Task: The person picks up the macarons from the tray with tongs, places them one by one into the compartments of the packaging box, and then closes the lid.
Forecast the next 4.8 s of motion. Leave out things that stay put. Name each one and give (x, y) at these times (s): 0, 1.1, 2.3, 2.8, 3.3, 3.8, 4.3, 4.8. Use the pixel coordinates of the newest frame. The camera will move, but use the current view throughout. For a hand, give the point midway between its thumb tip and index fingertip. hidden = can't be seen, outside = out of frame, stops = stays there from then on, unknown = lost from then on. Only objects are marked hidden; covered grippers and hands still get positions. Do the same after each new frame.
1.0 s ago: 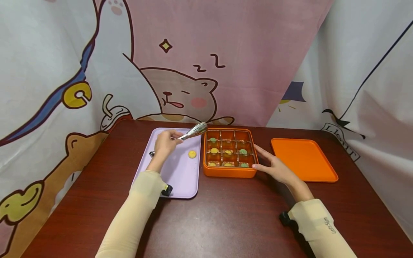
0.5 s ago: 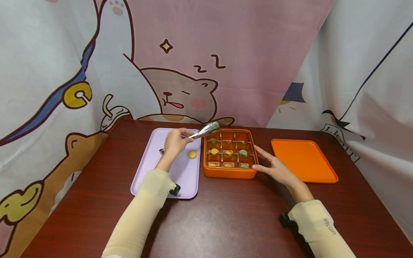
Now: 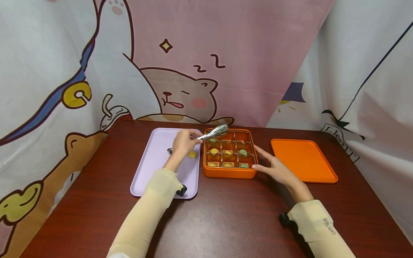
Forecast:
metal tongs: (199, 139) (193, 138) (168, 150) (165, 155) (166, 155) (169, 151) (172, 146) (179, 141)
green macaron: (223, 130) (225, 141) stops
yellow macaron: (192, 154) (192, 154) (192, 154) (192, 154) (192, 152) (195, 146) (197, 139) (204, 133)
left hand: (206, 138) (199, 138) (174, 151) (171, 156) (171, 156) (175, 152) (179, 146) (186, 141)

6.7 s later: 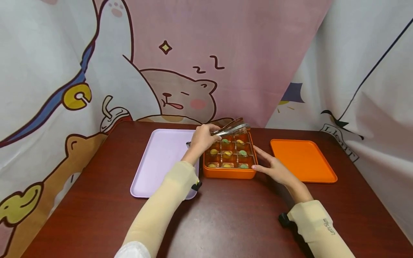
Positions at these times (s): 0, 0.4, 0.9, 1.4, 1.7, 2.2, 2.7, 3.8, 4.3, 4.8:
metal tongs: (219, 133) (213, 130) (203, 131) (191, 132) (182, 134) (164, 140) (148, 148) (144, 160) (144, 161) (141, 164)
left hand: (225, 133) (219, 130) (209, 131) (197, 133) (188, 135) (170, 139) (154, 148) (149, 160) (150, 159) (157, 148)

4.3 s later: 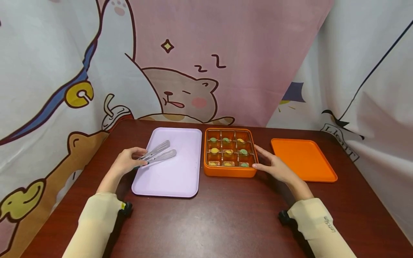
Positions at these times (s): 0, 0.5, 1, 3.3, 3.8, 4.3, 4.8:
orange box lid: (303, 160) (303, 160) (303, 160) (300, 169) (304, 158) (292, 146) (277, 134)
left hand: (151, 157) (158, 146) (192, 136) (284, 173) (286, 166) (272, 154) (252, 141)
right hand: (259, 155) (266, 152) (301, 148) unknown

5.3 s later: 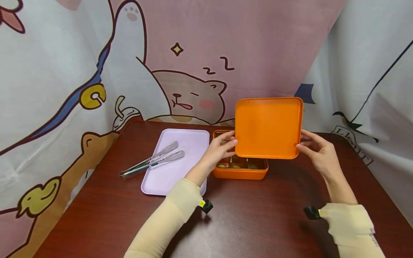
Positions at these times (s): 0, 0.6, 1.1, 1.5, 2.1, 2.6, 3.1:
orange box lid: (268, 128) (251, 128) (249, 129) (249, 133) (241, 146) (241, 146) hidden
left hand: (241, 136) (224, 137) (219, 135) (216, 136) (214, 138) (221, 144) unknown
right hand: (303, 138) (286, 136) (282, 136) (281, 137) (274, 138) (269, 142) unknown

